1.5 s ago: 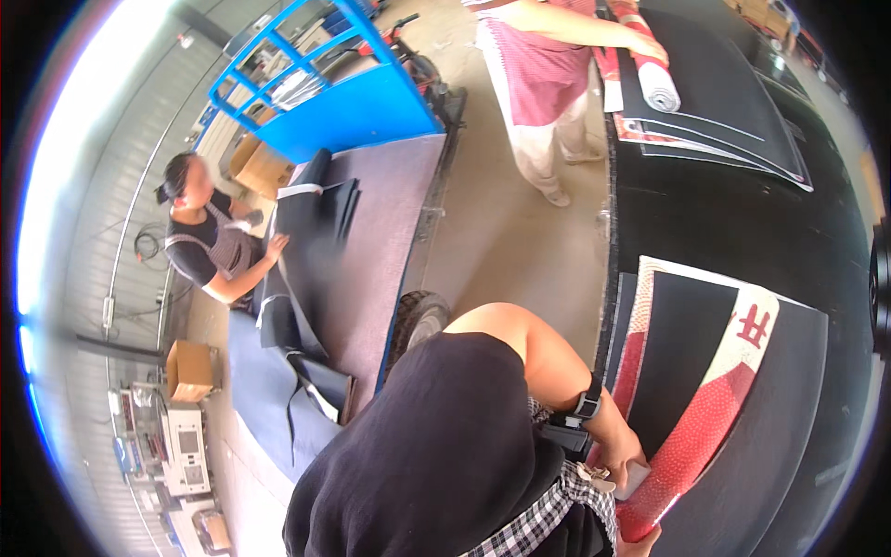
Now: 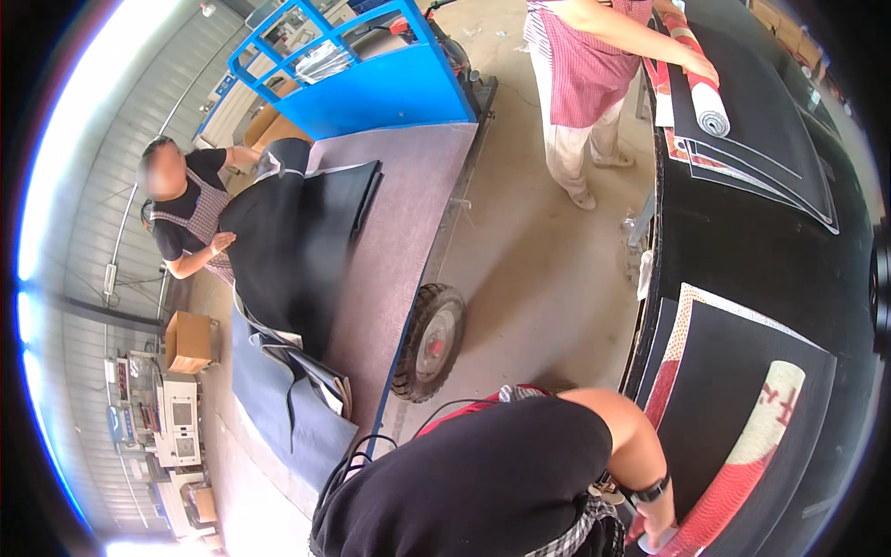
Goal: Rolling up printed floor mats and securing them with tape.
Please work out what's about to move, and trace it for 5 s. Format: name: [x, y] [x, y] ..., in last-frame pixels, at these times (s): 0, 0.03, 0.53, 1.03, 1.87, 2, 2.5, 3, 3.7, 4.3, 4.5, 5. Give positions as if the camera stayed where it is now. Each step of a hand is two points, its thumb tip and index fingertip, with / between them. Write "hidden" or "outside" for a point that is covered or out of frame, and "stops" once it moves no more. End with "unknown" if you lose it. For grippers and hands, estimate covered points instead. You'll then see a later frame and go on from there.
rolled red and cream floor mat: [707, 515] [706, 521] [718, 537] [724, 526] outside outside outside stops
roll of clear tape: [657, 538] [659, 543] [702, 483] [739, 403] [740, 424] [740, 415] [692, 549] outside stops
red printed floor mat with black backing: [777, 501] [777, 501] [777, 501] [777, 501] [777, 501] [777, 501] [777, 501] [777, 501] [723, 507] [728, 524] [720, 510] [691, 553]
left hand: [653, 548]/[650, 536] [658, 552]/[654, 540] outside [731, 431]/[740, 408] [714, 404]/[734, 391] [716, 395]/[735, 380] [672, 517]/[708, 497] [651, 523]/[676, 513] [712, 320]/[709, 313] [773, 345]/[774, 347] [772, 322]/[769, 328] [730, 330]/[761, 317]
right hand: outside outside [672, 538]/[704, 538] [696, 531]/[741, 528] outside outside outside outside outside outside outside outside

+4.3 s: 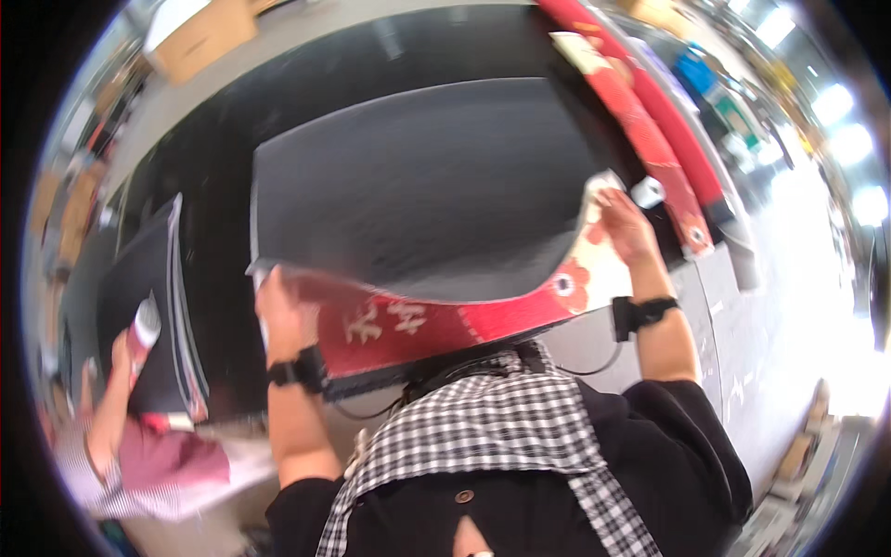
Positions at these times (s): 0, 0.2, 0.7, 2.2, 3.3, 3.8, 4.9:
red printed floor mat with black backing: [425, 202] [424, 202] [463, 215] [389, 231] [425, 222] [435, 223] [447, 262]
left hand: [272, 277]/[275, 270] [264, 272]/[271, 267] [288, 332]/[261, 309] [298, 427]/[311, 409] [253, 375]/[239, 375] [278, 337]/[264, 343] [238, 296]/[243, 290]
right hand: [606, 200]/[596, 187] [555, 214]/[564, 185] [604, 271]/[624, 277] [543, 191]/[572, 174] [578, 185]/[580, 173] [601, 226]/[615, 212] [640, 191]/[632, 187]

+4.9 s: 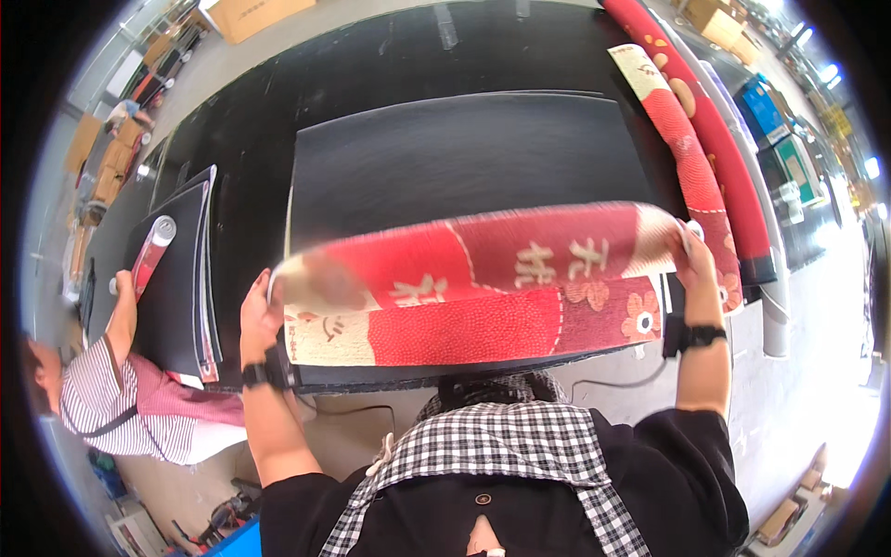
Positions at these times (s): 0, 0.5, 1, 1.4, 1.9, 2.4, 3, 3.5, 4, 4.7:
red printed floor mat with black backing: [473, 272] [480, 259] [490, 256] [487, 246] [476, 254] [475, 257] [482, 264] [472, 256] [479, 268] [455, 264]
left hand: [263, 274]/[268, 268] [310, 236]/[301, 233] [474, 286]/[470, 244] [459, 286]/[452, 243] [344, 288]/[317, 261] [440, 419]/[452, 400] [427, 426]/[441, 419] [454, 298]/[446, 270] [352, 296]/[322, 272] [377, 295]/[373, 290]
right hand: [683, 226]/[675, 221] [605, 233]/[618, 206] [516, 266]/[537, 226] [499, 271]/[511, 230] [587, 251]/[615, 221] [552, 267]/[575, 233] [554, 276]/[578, 242] unknown

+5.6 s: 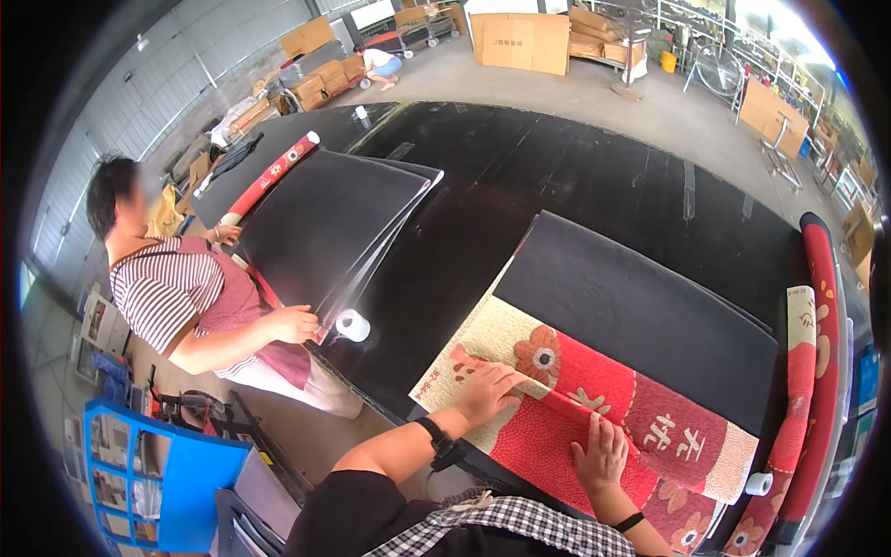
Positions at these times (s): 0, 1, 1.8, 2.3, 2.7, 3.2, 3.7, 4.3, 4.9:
red printed floor mat with black backing: [585, 421] [576, 396] [607, 415] [601, 429] [607, 435] [616, 419] [652, 435] [656, 434] [650, 428]
left hand: [520, 396]/[523, 380] [506, 347]/[490, 342] [599, 431]/[649, 403] [628, 441]/[644, 428] [636, 443]/[649, 432] [654, 431]/[667, 427] [652, 424]/[667, 426] [649, 424]/[665, 426] [655, 409]/[664, 411]
right hand: [574, 443]/[593, 418] [600, 397]/[615, 400] [601, 414]/[611, 408] [644, 444]/[657, 443] [658, 455]/[671, 450] [671, 446]/[685, 443] [686, 448]/[699, 452] [714, 464]/[725, 470] [697, 434]/[725, 410]

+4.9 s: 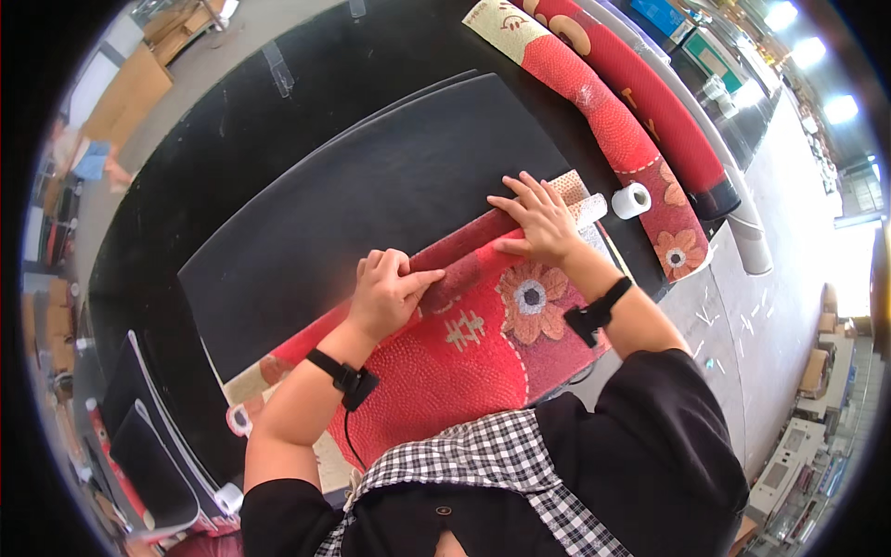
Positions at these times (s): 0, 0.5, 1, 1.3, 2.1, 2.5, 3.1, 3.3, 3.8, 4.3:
red printed floor mat with black backing: [445, 295] [397, 317] [399, 317] [409, 294] [367, 220] [350, 183] [343, 209] [441, 395] [418, 328] [371, 273]
left hand: [424, 281]/[436, 273] [294, 365]/[285, 371] [297, 362]/[287, 368] [285, 357]/[270, 353] [258, 274]/[245, 269] [261, 223]/[246, 221] [297, 272]/[270, 258] [386, 430]/[359, 414] [377, 384]/[350, 347] [345, 329]/[315, 279]
right hand: [505, 236]/[509, 184] [495, 227]/[496, 179] [512, 229]/[529, 224] [504, 237]/[506, 212] [426, 147]/[446, 139] [404, 149]/[417, 106] [420, 190]/[411, 148] [515, 345]/[510, 319] [450, 310]/[456, 276] [424, 259]/[401, 219]

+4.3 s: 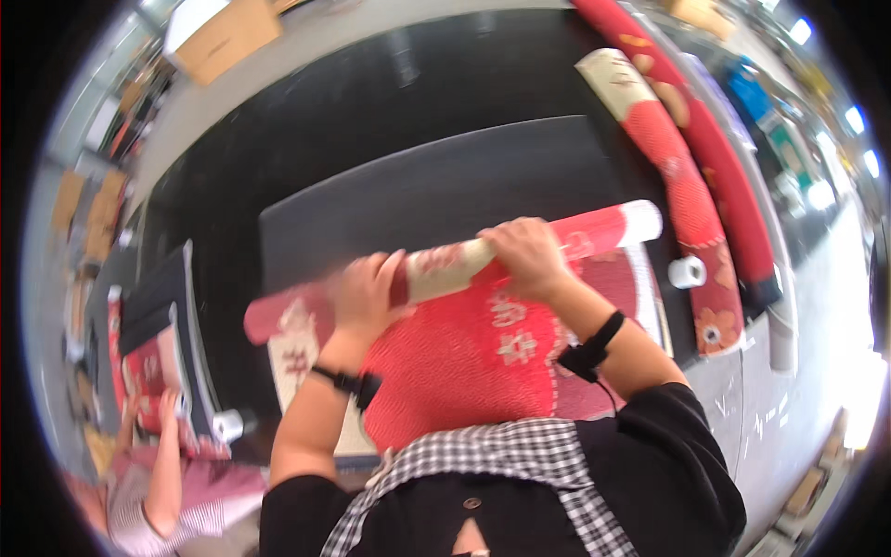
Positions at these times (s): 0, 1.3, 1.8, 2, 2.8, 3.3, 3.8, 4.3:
red printed floor mat with black backing: [452, 267] [473, 422] [483, 408] [488, 405] [463, 266] [491, 336] [522, 330] [516, 329]
left hand: [410, 308]/[402, 255] [420, 444]/[421, 404] [399, 438]/[402, 407] [392, 427]/[396, 390] [425, 293]/[406, 242] [432, 363]/[428, 299] [495, 308]/[526, 275] [481, 343]/[500, 291]
right hand: [501, 269]/[493, 229] [543, 418]/[537, 386] [542, 420]/[544, 381] [544, 398]/[543, 354] [479, 278]/[479, 239] [549, 304]/[567, 256] [647, 277]/[664, 277] [640, 268]/[653, 277]

